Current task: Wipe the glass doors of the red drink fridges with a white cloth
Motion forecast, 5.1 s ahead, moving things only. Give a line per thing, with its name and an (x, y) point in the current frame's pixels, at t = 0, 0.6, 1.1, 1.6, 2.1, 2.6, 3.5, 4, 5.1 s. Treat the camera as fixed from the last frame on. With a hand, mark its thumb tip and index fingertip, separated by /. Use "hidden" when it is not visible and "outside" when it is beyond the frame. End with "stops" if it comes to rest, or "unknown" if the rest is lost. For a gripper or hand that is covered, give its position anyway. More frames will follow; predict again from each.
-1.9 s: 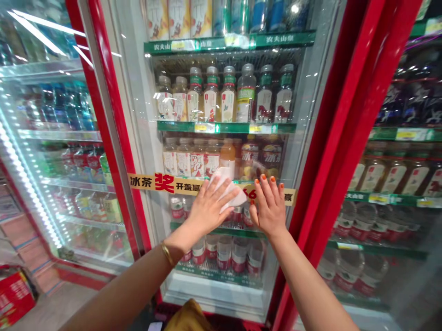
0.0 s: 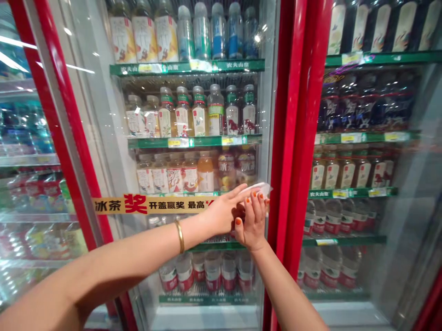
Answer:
white cloth: (228, 165) (209, 202) (174, 227) (148, 247) (134, 264) (152, 252) (210, 253) (212, 237) (232, 213)
right hand: (239, 218)/(246, 202) (238, 218)/(239, 201) (236, 217)/(233, 201) (208, 228)/(199, 212) (221, 219)/(215, 203) (221, 220)/(214, 203) (240, 220)/(231, 205) (250, 218)/(244, 199) (267, 217)/(256, 190)

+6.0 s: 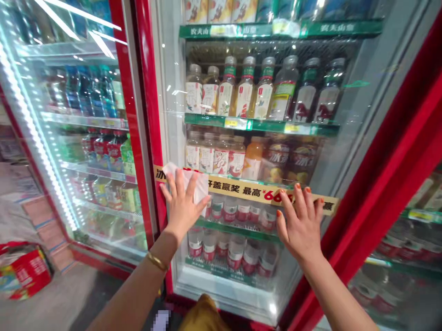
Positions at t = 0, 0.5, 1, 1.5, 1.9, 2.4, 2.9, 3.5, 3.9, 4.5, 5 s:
white cloth: (186, 183) (187, 176) (214, 150) (234, 104) (236, 75) (241, 38) (244, 2) outside outside outside outside
left hand: (211, 200)/(201, 178) (206, 195)/(199, 175) (216, 170)/(219, 148) (231, 125)/(236, 80) (232, 97)/(238, 49) (242, 67)/(247, 1) (251, 41)/outside outside (257, 2)/outside outside outside
right hand: (276, 213)/(283, 193) (268, 210)/(280, 192) (270, 202)/(278, 180) unknown

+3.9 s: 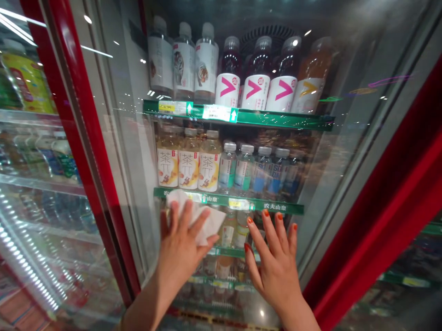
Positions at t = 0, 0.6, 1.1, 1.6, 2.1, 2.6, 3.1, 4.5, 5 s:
white cloth: (195, 217) (216, 182) (252, 186) (284, 191) (309, 212) (278, 210) (204, 217) (200, 223) (200, 228)
left hand: (213, 228)/(210, 207) (238, 212)/(234, 184) (260, 220)/(280, 198) (276, 227)/(304, 204) (294, 244)/(330, 231) (272, 240)/(301, 226) (213, 231)/(212, 208) (200, 238)/(203, 218) (205, 236)/(202, 215)
right hand: (251, 243)/(251, 220) (267, 223)/(283, 204) (277, 222)/(302, 203) (303, 241)/(329, 218) (312, 251)/(336, 227) (287, 247)/(302, 220) (235, 222)/(240, 200) (261, 250)/(276, 228) (269, 247)/(283, 225)

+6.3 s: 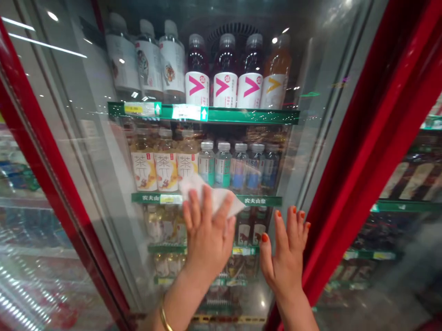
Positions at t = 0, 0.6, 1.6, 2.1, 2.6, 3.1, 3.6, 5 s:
white cloth: (211, 198) (235, 228) (244, 219) (261, 196) (143, 208) (127, 212) (121, 205) (174, 210)
left hand: (221, 221)/(221, 198) (245, 240)/(255, 221) (259, 235)/(271, 216) (265, 231)/(283, 210) (191, 214)/(153, 199) (170, 223)/(139, 202) (161, 219)/(135, 197) (207, 220)/(194, 198)
right hand: (266, 234)/(278, 215) (273, 238)/(286, 221) (283, 260)/(303, 238) (286, 272)/(305, 249) (281, 260)/(298, 241) (280, 256)/(295, 238) (276, 254)/(292, 235) (286, 266)/(279, 245)

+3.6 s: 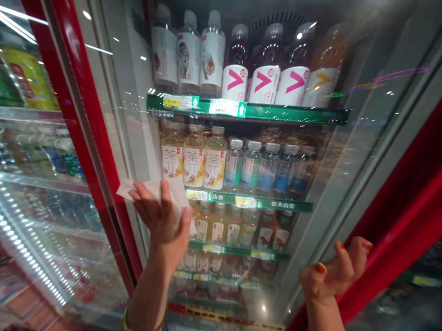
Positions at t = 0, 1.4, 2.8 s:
white cloth: (156, 198) (208, 207) (250, 226)
red-framed glass fridge door with yellow banner: (224, 221) (224, 221) (246, 231)
left hand: (189, 215)/(172, 191) (235, 220)/(231, 197) (261, 230)/(257, 211)
right hand: (314, 265)/(337, 247) (328, 280)/(319, 256) outside/(386, 307)

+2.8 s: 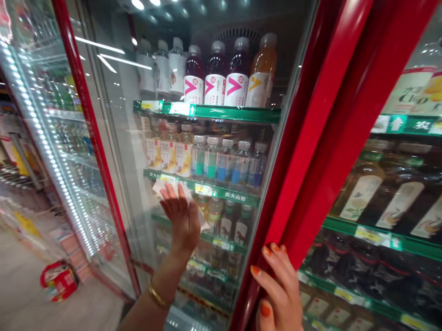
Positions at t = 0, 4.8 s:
white cloth: (180, 201) (64, 141)
red-framed glass fridge door with yellow banner: (190, 211) outside
right hand: (263, 309)/(247, 276) (36, 171)/(27, 137)

